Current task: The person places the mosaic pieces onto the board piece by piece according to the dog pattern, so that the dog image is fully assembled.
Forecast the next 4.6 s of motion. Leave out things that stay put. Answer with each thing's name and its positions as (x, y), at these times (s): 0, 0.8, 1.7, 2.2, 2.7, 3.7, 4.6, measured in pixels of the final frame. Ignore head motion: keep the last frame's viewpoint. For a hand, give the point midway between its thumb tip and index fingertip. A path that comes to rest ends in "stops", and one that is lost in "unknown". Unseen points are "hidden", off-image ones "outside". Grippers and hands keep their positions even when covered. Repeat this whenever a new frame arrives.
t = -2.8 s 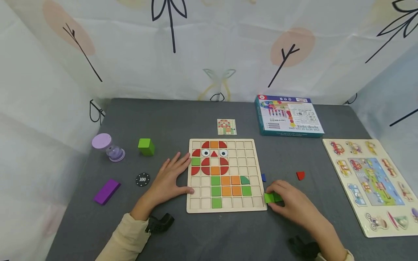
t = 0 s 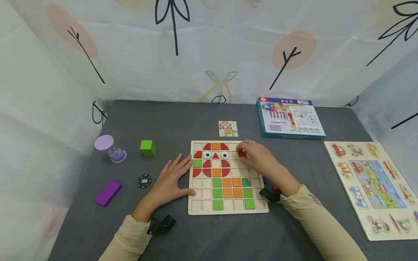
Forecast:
red quarter-circle mosaic tile: (242, 154) (233, 155) stops
green square mosaic tile: hidden hidden (279, 197) (280, 198) (258, 173) (235, 163) (235, 163)
right hand: (235, 156) (230, 155) (275, 196) (277, 202) (255, 175) (239, 164) (272, 192)

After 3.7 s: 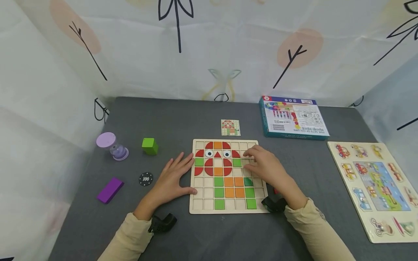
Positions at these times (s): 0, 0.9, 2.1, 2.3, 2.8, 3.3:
red quarter-circle mosaic tile: (276, 191) (276, 188) (238, 170) stops
right hand: (241, 163) (274, 192) (236, 173) (237, 172) (267, 180) (265, 181)

